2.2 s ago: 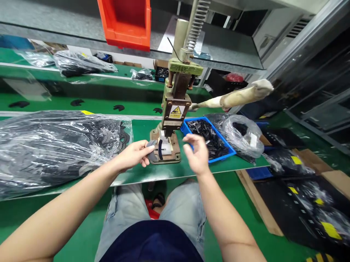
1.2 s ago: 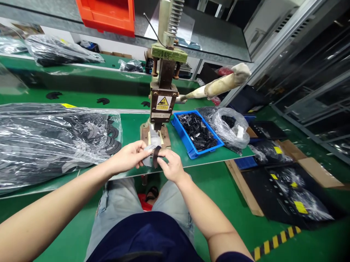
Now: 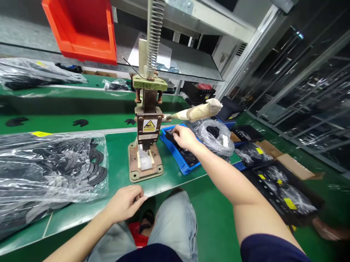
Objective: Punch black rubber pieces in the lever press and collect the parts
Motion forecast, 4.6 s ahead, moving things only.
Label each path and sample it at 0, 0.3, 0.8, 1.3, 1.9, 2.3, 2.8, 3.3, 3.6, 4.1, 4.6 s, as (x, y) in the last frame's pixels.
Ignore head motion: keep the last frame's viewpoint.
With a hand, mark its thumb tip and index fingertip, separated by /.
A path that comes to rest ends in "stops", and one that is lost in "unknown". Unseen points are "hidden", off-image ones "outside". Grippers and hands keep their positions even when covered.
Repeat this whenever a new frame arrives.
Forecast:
tape-wrapped press lever: (194, 113) (194, 113) (194, 113) (194, 113) (194, 113) (194, 113) (194, 113) (187, 138) (178, 149) stops
small black clip: hidden hidden hidden hidden (165, 182) (152, 195) (135, 158) hidden hidden hidden hidden
left hand: (145, 197)/(139, 201) (143, 196)/(137, 201) (145, 199)/(140, 201) (145, 200)/(140, 201) (148, 196)/(146, 191) (151, 201)/(151, 194) (132, 160)/(133, 158) (137, 156)/(142, 155) (139, 157)/(143, 156) (96, 173)/(92, 172) (103, 176)/(100, 173)
right hand: (174, 134)/(172, 134) (173, 109)/(174, 112) (191, 151)/(189, 147) (186, 151)/(187, 151) (168, 178)/(166, 179) (158, 188)/(155, 190) (195, 144)/(196, 127) (184, 150)/(186, 141) (175, 170)/(177, 169) stops

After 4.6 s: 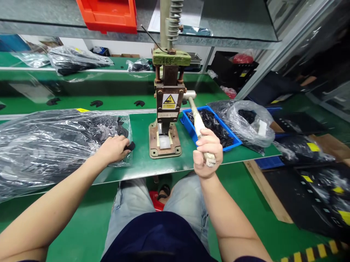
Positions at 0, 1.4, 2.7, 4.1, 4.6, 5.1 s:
curved black rubber piece: (130, 146) (160, 133) (163, 134) stops
curved dark gray rubber piece: hidden hidden (120, 147) (156, 132) stops
left hand: (129, 150)/(127, 148) (164, 131)/(157, 135) (120, 155)/(119, 149) (161, 132)/(154, 135) (162, 134)/(153, 135) (162, 135)/(157, 134)

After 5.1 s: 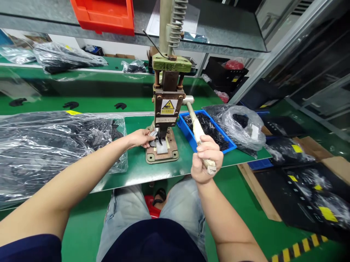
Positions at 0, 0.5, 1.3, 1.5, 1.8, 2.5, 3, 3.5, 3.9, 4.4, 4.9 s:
tape-wrapped press lever: (199, 134) (233, 77) (231, 89) stops
small black clip: hidden (160, 139) (174, 171) (176, 171) hidden hidden hidden hidden hidden hidden hidden
curved black rubber piece: (160, 139) (158, 138) (170, 172) (171, 171) (167, 167) (173, 171) hidden hidden hidden hidden hidden
curved dark gray rubber piece: (153, 137) (152, 140) (160, 171) (161, 171) (163, 172) (169, 173) hidden hidden hidden hidden hidden
left hand: (159, 139)/(153, 138) (159, 137)/(150, 141) (169, 169)/(158, 174) (169, 167)/(157, 171) (166, 166)/(156, 166) (168, 171)/(164, 173) (159, 173)/(156, 177) (159, 173)/(156, 177) (160, 176)/(157, 178) (161, 178)/(156, 179) (161, 176)/(158, 177)
right hand: (194, 154)/(200, 156) (233, 94)/(251, 57) (165, 172)/(165, 171) (167, 170)/(167, 169) (168, 171)/(167, 170) (180, 166)/(178, 166) (198, 103)/(199, 105) unknown

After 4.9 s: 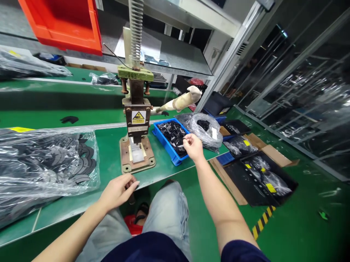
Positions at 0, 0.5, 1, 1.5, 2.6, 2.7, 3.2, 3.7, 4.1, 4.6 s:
tape-wrapped press lever: (178, 103) (178, 103) (178, 103) (178, 103) (178, 103) (178, 105) (166, 136) stops
small black clip: (185, 139) (149, 178) (147, 182) (144, 182) (133, 147) (134, 147) hidden hidden hidden hidden
curved black rubber piece: hidden hidden hidden hidden hidden hidden hidden (85, 164) (94, 165) hidden
left hand: (138, 183)/(135, 184) (145, 184)/(148, 178) (142, 188)/(146, 182) (141, 187)/(142, 183) (132, 148)/(133, 148) (133, 148)/(134, 149) (129, 148)/(132, 147) (83, 171)/(84, 158) (94, 172)/(94, 165) unknown
right hand: (181, 140)/(182, 141) (151, 178)/(151, 175) (149, 182)/(149, 180) (147, 182)/(146, 179) (170, 98)/(166, 101) (170, 100)/(168, 108) (164, 151)/(162, 149) (164, 155)/(166, 153) stops

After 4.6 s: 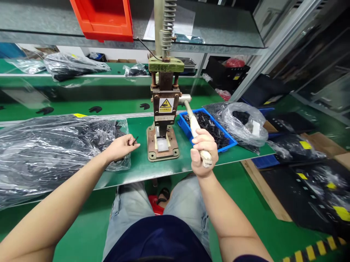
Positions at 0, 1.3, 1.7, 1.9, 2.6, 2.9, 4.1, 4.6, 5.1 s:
tape-wrapped press lever: (196, 130) (197, 130) (197, 130) (195, 130) (196, 130) (196, 130) (195, 130) (195, 129) (221, 83)
curved dark gray rubber piece: hidden hidden hidden hidden (120, 152) (122, 145) (153, 137) stops
right hand: (192, 150)/(194, 148) (192, 149)/(197, 148) (192, 148)/(196, 148) (191, 148)/(196, 148) (192, 147)/(196, 147) (192, 147)/(196, 147) (192, 146)/(196, 147) (192, 146)/(197, 148) (207, 93)/(216, 64)

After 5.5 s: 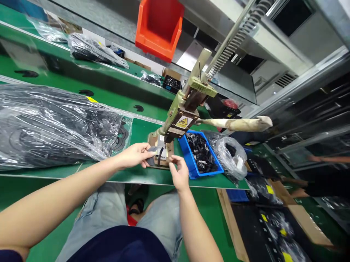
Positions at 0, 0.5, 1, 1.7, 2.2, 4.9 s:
small black clip: (161, 156) (163, 175) hidden hidden hidden hidden
curved black rubber piece: (160, 156) (161, 175) (161, 170) (166, 174) (168, 179) hidden
curved dark gray rubber piece: (152, 155) (151, 172) (153, 173) (157, 178) (158, 181) hidden
left hand: (159, 154)/(150, 155) (160, 171)/(151, 171) (160, 171)/(153, 169) (163, 171)/(150, 177) (164, 176)/(158, 175) (152, 177)/(147, 179)
right hand: (171, 163)/(172, 157) (156, 174)/(156, 174) (159, 178)/(156, 177) (160, 181)/(160, 180) (164, 185)/(162, 182) (201, 145)/(203, 143)

